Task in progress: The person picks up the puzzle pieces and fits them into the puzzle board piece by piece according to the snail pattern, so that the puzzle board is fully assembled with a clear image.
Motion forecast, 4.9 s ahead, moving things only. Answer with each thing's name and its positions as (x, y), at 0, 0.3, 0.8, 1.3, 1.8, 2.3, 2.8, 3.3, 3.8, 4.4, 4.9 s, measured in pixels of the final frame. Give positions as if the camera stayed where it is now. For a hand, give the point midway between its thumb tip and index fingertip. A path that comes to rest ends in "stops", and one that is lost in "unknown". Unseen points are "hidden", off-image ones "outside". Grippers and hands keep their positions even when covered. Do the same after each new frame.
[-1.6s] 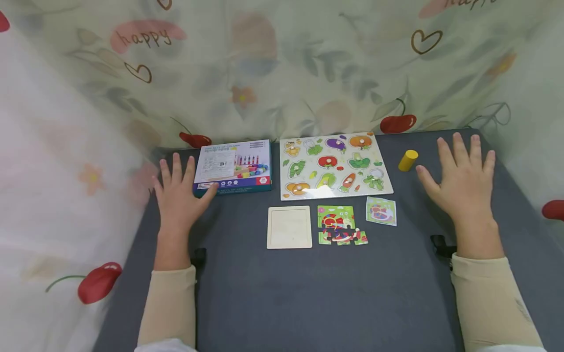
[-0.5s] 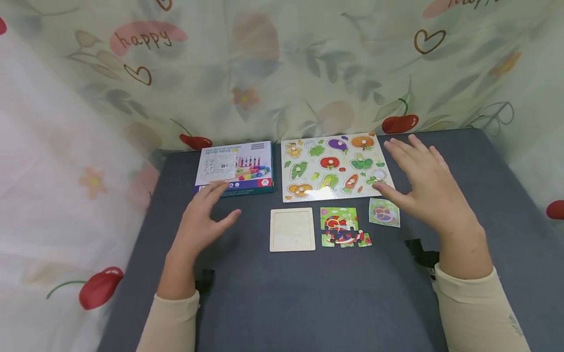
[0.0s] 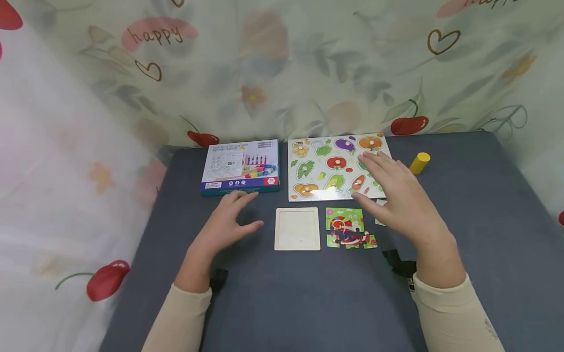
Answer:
green corner puzzle piece with pink flower: (332, 213) (332, 213) (332, 213) (332, 213) (332, 211) (330, 212) (330, 212) (331, 211) (334, 202) (335, 196) (316, 197)
left hand: (261, 208) (268, 215) (277, 226) (279, 228) stops
right hand: (354, 178) (343, 185) (330, 199) (332, 213) (332, 215) (331, 214) (331, 214) (332, 211) (335, 202) (338, 197) (320, 197)

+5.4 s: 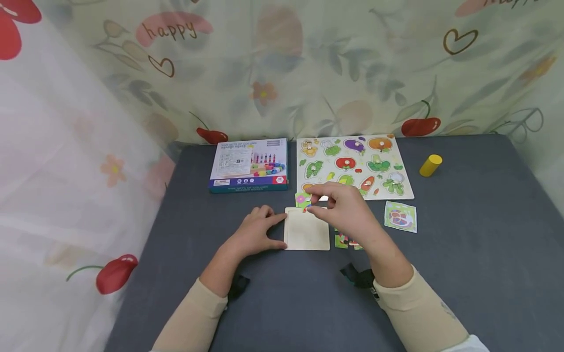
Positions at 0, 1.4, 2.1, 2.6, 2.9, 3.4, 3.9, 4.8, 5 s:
green corner puzzle piece with pink flower: (302, 200) (294, 215) stops
right hand: (305, 200) (296, 213) (295, 215) (295, 217) (293, 215) (299, 209) (322, 199) (348, 199) (348, 203)

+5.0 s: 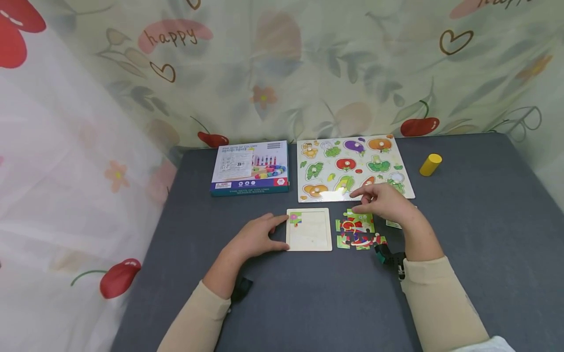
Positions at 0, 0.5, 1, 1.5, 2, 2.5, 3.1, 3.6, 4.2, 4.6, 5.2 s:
green edge puzzle piece with red tab: (352, 214) (354, 214) (353, 214) (353, 213) (353, 210) (351, 200) (333, 193) (311, 203) (306, 212) (305, 217) (307, 218)
right hand: (350, 203) (350, 214) (350, 214) (350, 215) (350, 211) (348, 203) (330, 196) (311, 204) (304, 212) (305, 216) (307, 217)

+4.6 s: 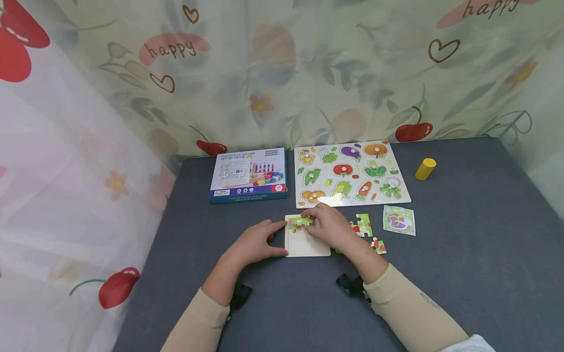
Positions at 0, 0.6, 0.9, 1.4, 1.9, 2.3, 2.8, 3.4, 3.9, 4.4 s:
right hand: (303, 221) (305, 222) (304, 222) (305, 224) (306, 217) (312, 212) (331, 205) (355, 200) (366, 208) (364, 212)

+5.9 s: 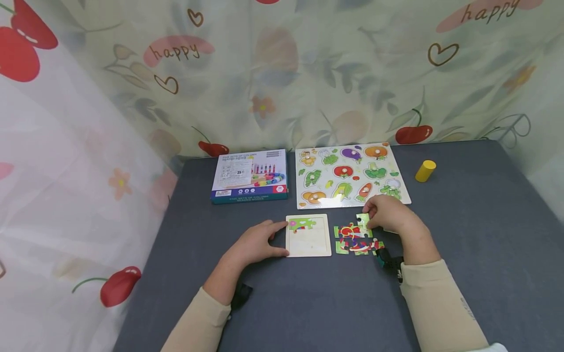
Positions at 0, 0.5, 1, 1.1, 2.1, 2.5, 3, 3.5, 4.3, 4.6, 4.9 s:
green corner puzzle piece with white spots: (364, 220) (363, 208) (360, 201) (358, 200) (326, 209) (318, 216) (318, 221) stops
right hand: (362, 219) (361, 208) (359, 202) (357, 200) (327, 207) (319, 213) (319, 217) (318, 220) (318, 222) stops

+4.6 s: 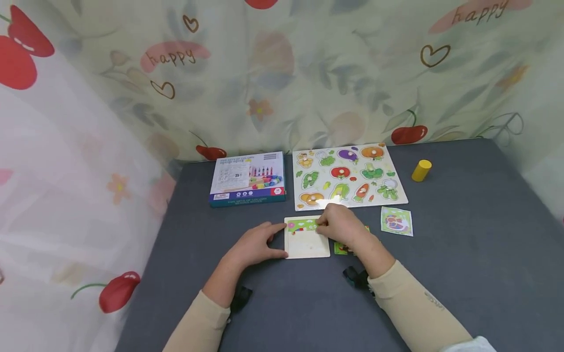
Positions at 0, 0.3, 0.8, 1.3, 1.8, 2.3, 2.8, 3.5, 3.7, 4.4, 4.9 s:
green and red puzzle piece with snail shell: (340, 232) (340, 232) (340, 232) (340, 232) (340, 232) (340, 231) (340, 226) (330, 205) (324, 206) (292, 222) (290, 229)
right hand: (315, 227) (315, 227) (316, 213) (332, 211) (342, 222) (340, 231) (341, 227) (334, 210) (328, 211) (295, 225) (292, 230)

